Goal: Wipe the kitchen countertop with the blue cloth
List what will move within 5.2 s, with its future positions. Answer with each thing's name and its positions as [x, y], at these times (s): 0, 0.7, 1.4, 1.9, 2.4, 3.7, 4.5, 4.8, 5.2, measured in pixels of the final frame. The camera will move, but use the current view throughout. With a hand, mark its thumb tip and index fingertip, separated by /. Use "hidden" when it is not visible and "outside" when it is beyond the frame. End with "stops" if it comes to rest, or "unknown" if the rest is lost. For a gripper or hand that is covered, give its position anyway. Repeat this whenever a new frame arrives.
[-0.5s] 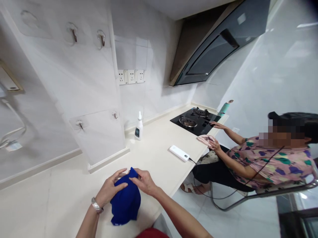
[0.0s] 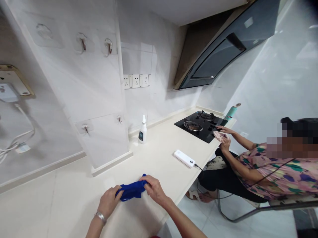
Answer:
blue cloth: [132, 190] [129, 155] [132, 186] [132, 183] [131, 184] [136, 171] [137, 163] [139, 163] [141, 153]
left hand: [122, 190]/[123, 193] [111, 162]/[114, 158] [120, 196]/[122, 194] [115, 189]/[113, 182] [117, 192]/[116, 184] [98, 183]/[85, 182] [105, 182]/[93, 177] stops
right hand: [146, 184]/[139, 181] [146, 155]/[144, 152] [153, 193]/[149, 191] [152, 181]/[153, 175] [146, 180]/[146, 179] [133, 178]/[133, 169] [137, 167]/[135, 159] [133, 172]/[135, 161] [139, 159]/[138, 152]

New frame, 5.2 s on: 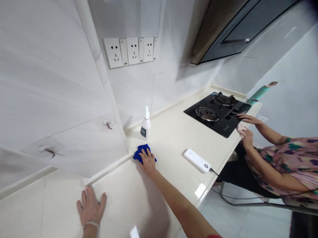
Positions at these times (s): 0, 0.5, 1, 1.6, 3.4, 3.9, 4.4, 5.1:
blue cloth: [144, 154] [135, 141] [133, 137] [141, 163] outside [172, 208] [180, 189] [147, 230]
left hand: [102, 194]/[89, 188] [103, 195]/[89, 189] [102, 196]/[90, 189] [103, 195]/[91, 188] [65, 222]/[56, 216] unknown
right hand: [141, 163]/[139, 153] [133, 148]/[130, 142] [129, 144]/[127, 138] [137, 174]/[135, 162] outside [172, 231]/[170, 209] [169, 186]/[174, 183] outside

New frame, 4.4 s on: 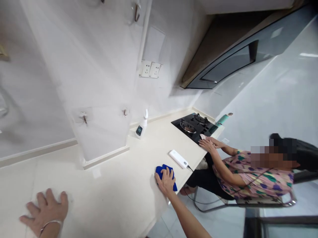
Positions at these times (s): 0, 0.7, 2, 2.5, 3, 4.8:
blue cloth: [165, 177] [136, 206] [142, 162] [134, 141] [134, 137] [137, 174]
right hand: [157, 174]/[160, 173] [136, 229]/[132, 213] [138, 167]/[138, 163] [129, 141]/[128, 140] [124, 137]/[124, 134] [139, 179]/[136, 176]

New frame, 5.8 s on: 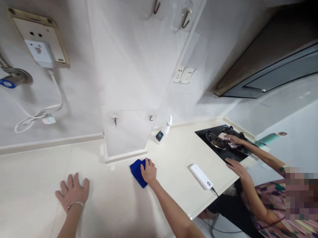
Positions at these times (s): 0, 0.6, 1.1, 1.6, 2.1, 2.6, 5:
blue cloth: [141, 172] [132, 171] [107, 177] [143, 164] [158, 173] [147, 190] [93, 153]
left hand: [86, 179]/[76, 174] [85, 179]/[76, 174] [84, 180]/[75, 175] [85, 179]/[76, 173] [86, 179]/[77, 172] [98, 179]/[90, 171] [101, 154]/[103, 148]
right hand: [143, 165]/[147, 159] [126, 177]/[125, 166] [99, 182]/[99, 169] [139, 167]/[138, 157] [152, 173]/[158, 164] [174, 198]/[171, 192] unknown

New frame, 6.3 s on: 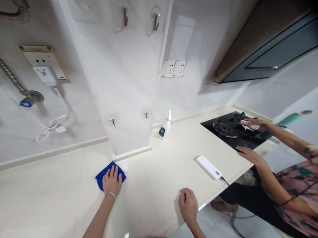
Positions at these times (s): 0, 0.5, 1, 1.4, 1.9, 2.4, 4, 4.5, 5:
blue cloth: [110, 177] [119, 175] [137, 163] [149, 157] [151, 156] [117, 174] [101, 149] [97, 169] [140, 192]
left hand: [118, 174]/[116, 166] [131, 174]/[127, 166] [146, 168]/[146, 159] [157, 164]/[158, 154] [159, 161]/[160, 153] [128, 176]/[126, 166] [109, 150]/[111, 143] [107, 168]/[107, 159] [150, 200]/[150, 183]

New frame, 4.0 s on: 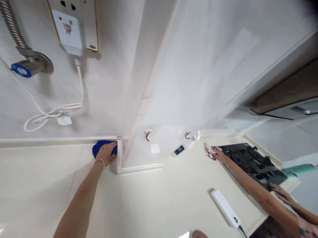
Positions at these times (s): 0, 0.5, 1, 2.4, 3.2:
blue cloth: [104, 149] [95, 178] [146, 225] outside outside
left hand: [113, 154]/[117, 144] [108, 179]/[110, 166] outside/[160, 215] outside/[111, 225] outside/[148, 229]

